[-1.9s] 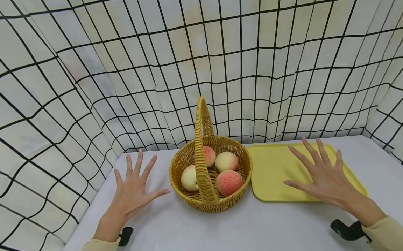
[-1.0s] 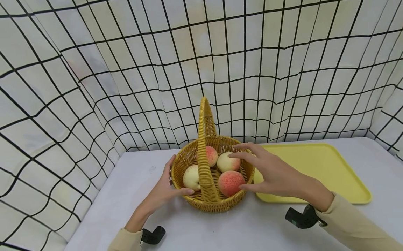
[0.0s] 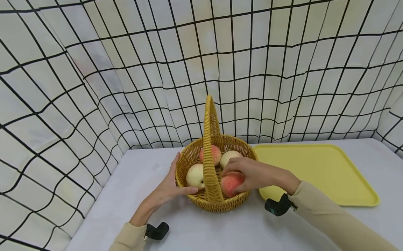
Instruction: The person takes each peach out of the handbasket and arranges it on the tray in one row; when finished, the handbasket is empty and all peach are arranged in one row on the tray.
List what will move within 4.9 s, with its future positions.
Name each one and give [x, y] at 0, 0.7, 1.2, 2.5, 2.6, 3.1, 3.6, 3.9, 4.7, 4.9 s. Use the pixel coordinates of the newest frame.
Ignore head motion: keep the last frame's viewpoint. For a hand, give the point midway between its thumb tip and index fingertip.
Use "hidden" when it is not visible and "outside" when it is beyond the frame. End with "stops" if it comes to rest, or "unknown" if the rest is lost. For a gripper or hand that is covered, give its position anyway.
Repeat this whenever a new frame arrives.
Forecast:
red peach: [232, 183] [229, 183] [250, 152] [269, 162] stops
pale yellow peach with pink blush: [232, 160] [232, 160] [232, 160] [232, 160] [232, 160] [232, 160] [232, 160] [232, 160] [229, 167] [227, 172]
right hand: [219, 185] [213, 184] [237, 151] [256, 157] [258, 158] [255, 158] [251, 141] [228, 143] [215, 165] [216, 168]

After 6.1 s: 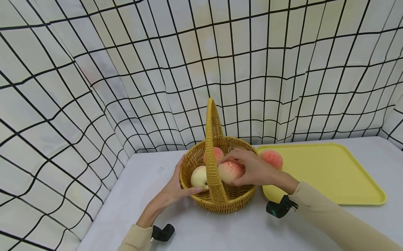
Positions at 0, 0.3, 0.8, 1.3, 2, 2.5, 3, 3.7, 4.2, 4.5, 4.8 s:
pale yellow peach with pink blush: [231, 172] [252, 159] [300, 152] [298, 158] [295, 159] stops
right hand: [218, 173] [240, 161] [285, 151] [284, 155] [280, 156] [268, 143] [211, 156] [192, 174] [192, 177] [192, 181] [191, 185]

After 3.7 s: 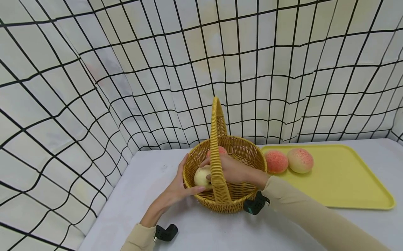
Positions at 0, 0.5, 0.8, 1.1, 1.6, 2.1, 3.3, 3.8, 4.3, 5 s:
pale yellow peach with red speckles: [205, 178] [205, 183] [205, 185] [205, 185] [207, 185] [229, 173] [329, 157] [327, 161] stops
right hand: [196, 173] [195, 176] [195, 180] [194, 184] [195, 188] [212, 175] [314, 152] [310, 159] [314, 154] [233, 134]

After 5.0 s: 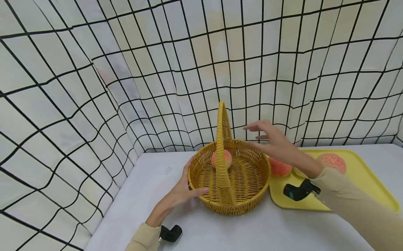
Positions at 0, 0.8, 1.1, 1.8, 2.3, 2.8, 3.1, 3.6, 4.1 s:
red and cream peach: [222, 160] [221, 160] [220, 171] [223, 165] [224, 161] [299, 150] [343, 149] [368, 160] [357, 165]
right hand: [237, 137] [209, 154] [209, 163] unknown

